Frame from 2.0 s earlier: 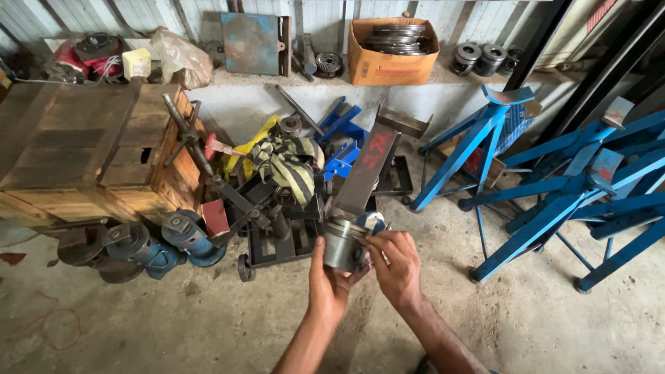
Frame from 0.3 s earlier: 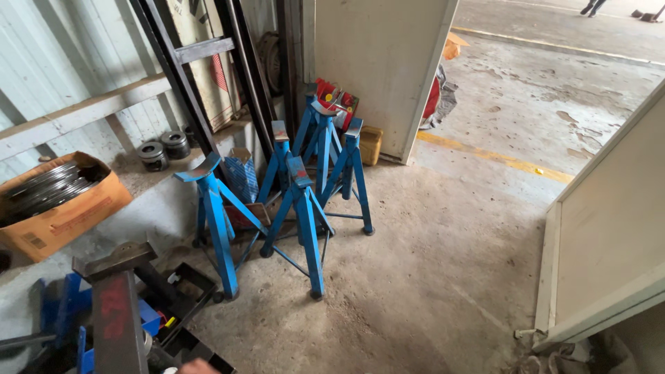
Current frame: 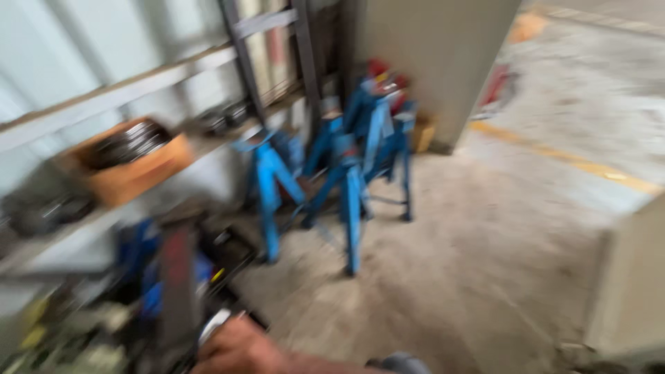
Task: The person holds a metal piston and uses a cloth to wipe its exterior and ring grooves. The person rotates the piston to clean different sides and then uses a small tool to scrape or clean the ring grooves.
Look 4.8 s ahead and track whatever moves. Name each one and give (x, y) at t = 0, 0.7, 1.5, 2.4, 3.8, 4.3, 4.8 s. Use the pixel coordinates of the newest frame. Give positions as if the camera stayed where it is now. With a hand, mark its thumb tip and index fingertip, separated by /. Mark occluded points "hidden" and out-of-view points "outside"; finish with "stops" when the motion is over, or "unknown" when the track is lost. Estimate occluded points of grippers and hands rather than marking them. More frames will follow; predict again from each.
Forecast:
metal piston: (215, 327) (350, 260) (348, 261) (341, 257) (351, 260) (345, 259) (341, 266)
small piece of red sandpaper: hidden (378, 240) (366, 263) (350, 259) (375, 242) (366, 244) (355, 254)
left hand: (229, 350)/(227, 349) (335, 267)/(354, 249) (358, 277)/(343, 248) (361, 271)/(330, 251) (334, 267)/(357, 257) (316, 255)/(327, 240) (342, 268)/(330, 244)
right hand: (212, 368)/(202, 368) (383, 246)/(382, 238) (374, 262)/(373, 256) (360, 267)/(356, 258) (379, 248)/(374, 242) (373, 250)/(371, 243) (367, 258)/(364, 250)

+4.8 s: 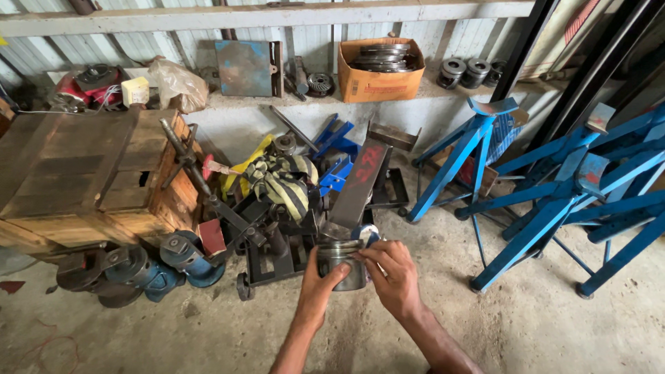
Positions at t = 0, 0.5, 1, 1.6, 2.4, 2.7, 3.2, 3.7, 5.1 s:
metal piston: (342, 266) (343, 265) (340, 260) (337, 257) (334, 257) (343, 268) (346, 265) (341, 274) (331, 282)
small piece of red sandpaper: (356, 255) (351, 265) (363, 257) (352, 263) (359, 253) (367, 250) (368, 248) (364, 253) (382, 253)
left hand: (343, 268)/(331, 244) (355, 275)/(337, 242) (355, 273)/(327, 235) (357, 273)/(315, 235) (351, 267)/(317, 236) (336, 269)/(331, 243) (328, 259)/(336, 245) (321, 258)/(333, 242) (300, 260)/(340, 242)
right hand: (368, 259)/(365, 250) (362, 269)/(359, 263) (367, 262)/(365, 256) (364, 266)/(362, 258) (370, 258)/(366, 249) (373, 253)/(372, 245) (374, 253)/(372, 246) (369, 258)/(367, 249) (389, 242)/(383, 236)

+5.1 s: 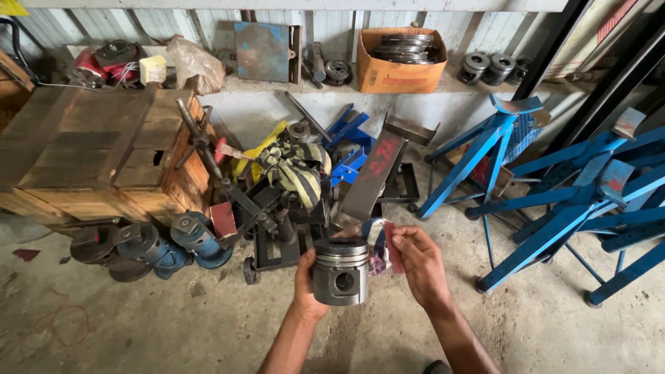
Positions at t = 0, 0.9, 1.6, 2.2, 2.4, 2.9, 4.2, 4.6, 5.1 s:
metal piston: (341, 273) (345, 266) (346, 263) (344, 262) (345, 261) (349, 264) (346, 261) stops
small piece of red sandpaper: (394, 247) (369, 251) (377, 258) (364, 249) (364, 250) (380, 258) (384, 249) (396, 244) (402, 232)
left hand: (311, 250)/(352, 233) (325, 247)/(340, 224) (328, 244)/(341, 227) (326, 243)/(338, 227) (326, 243)/(338, 227) (333, 245)/(339, 228) (330, 243)/(339, 232) (322, 240)/(332, 234) (323, 241)/(334, 238)
right hand: (402, 236)/(396, 230) (379, 261)/(377, 245) (383, 253)/(383, 243) (371, 264)/(369, 254) (370, 264)/(368, 255) (385, 250)/(386, 234) (390, 246)/(381, 236) (400, 236)/(399, 229) (408, 225)/(408, 222)

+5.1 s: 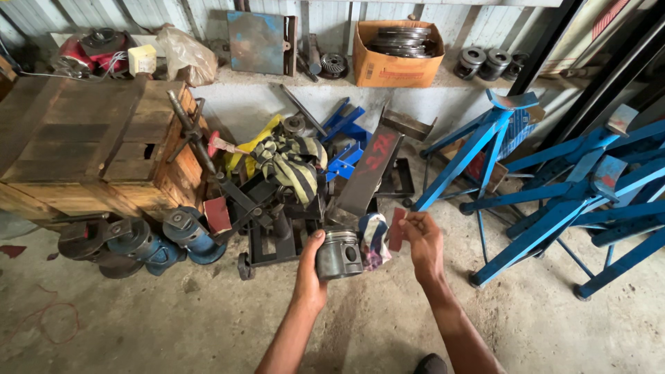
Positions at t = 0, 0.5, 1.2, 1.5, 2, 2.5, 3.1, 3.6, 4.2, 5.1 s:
metal piston: (339, 255) (340, 257) (341, 257) (342, 258) (341, 257) (342, 255) (347, 262) stops
small piece of red sandpaper: (397, 229) (399, 235) (397, 237) (390, 225) (394, 232) (381, 235) (376, 238) stops
left hand: (318, 237)/(329, 234) (320, 238)/(330, 235) (321, 238)/(331, 235) (322, 238)/(331, 235) (321, 237)/(332, 235) (321, 238)/(330, 234) (330, 243)/(340, 223) (333, 244)/(336, 223) (337, 246)/(337, 227) (338, 244)/(334, 230)
right hand: (403, 222)/(403, 219) (399, 229)/(399, 227) (397, 234)/(397, 231) (395, 225)/(399, 222) (395, 232)/(398, 236) (385, 240)/(392, 242) (381, 251)/(380, 243) (376, 255)/(375, 245) (373, 258)/(373, 249) (372, 257)/(370, 250)

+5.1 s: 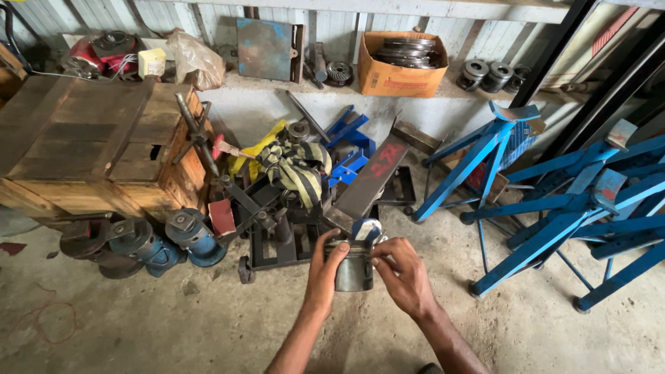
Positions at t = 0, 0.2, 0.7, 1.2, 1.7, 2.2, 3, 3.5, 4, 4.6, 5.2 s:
left hand: (342, 246)/(338, 232) (345, 246)/(342, 233) (346, 246)/(347, 236) (345, 246)/(345, 238) (350, 248)/(339, 239) (375, 270)/(340, 229) (372, 264)/(337, 223) (352, 260)/(339, 225) (365, 262)/(340, 221) (370, 267)/(331, 225) (343, 252)/(348, 240)
right hand: (375, 260)/(374, 253) (377, 260)/(376, 250) (380, 259)/(378, 254) (381, 259)/(377, 253) (375, 261)/(374, 253) (377, 262)/(375, 254) (378, 260)/(375, 253) (389, 253)/(387, 245) (384, 256)/(383, 248) (370, 259)/(369, 251) (379, 252)/(377, 244)

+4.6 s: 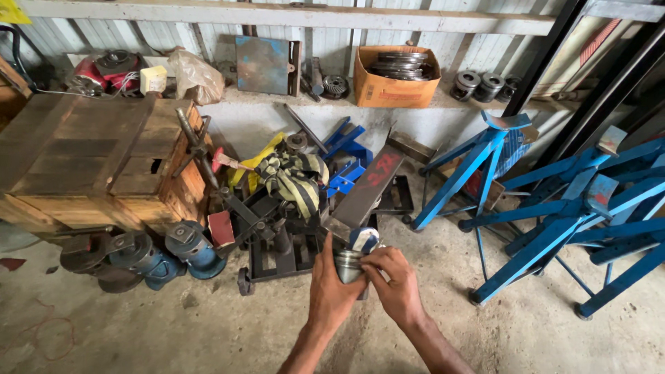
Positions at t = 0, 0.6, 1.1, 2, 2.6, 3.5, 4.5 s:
small piece of red sandpaper: (365, 261) (373, 252) stops
left hand: (368, 276)/(328, 235) (341, 262)/(345, 249) (370, 282)/(333, 231) (360, 276)/(321, 229) (365, 278)/(332, 230) (365, 276)/(320, 228) (342, 258)/(331, 238)
right hand: (367, 268)/(365, 260) (375, 261)/(374, 253) (369, 266)/(368, 259) (379, 262)/(378, 253) (368, 272)/(366, 262) (375, 262)/(373, 255) (372, 265)/(372, 258)

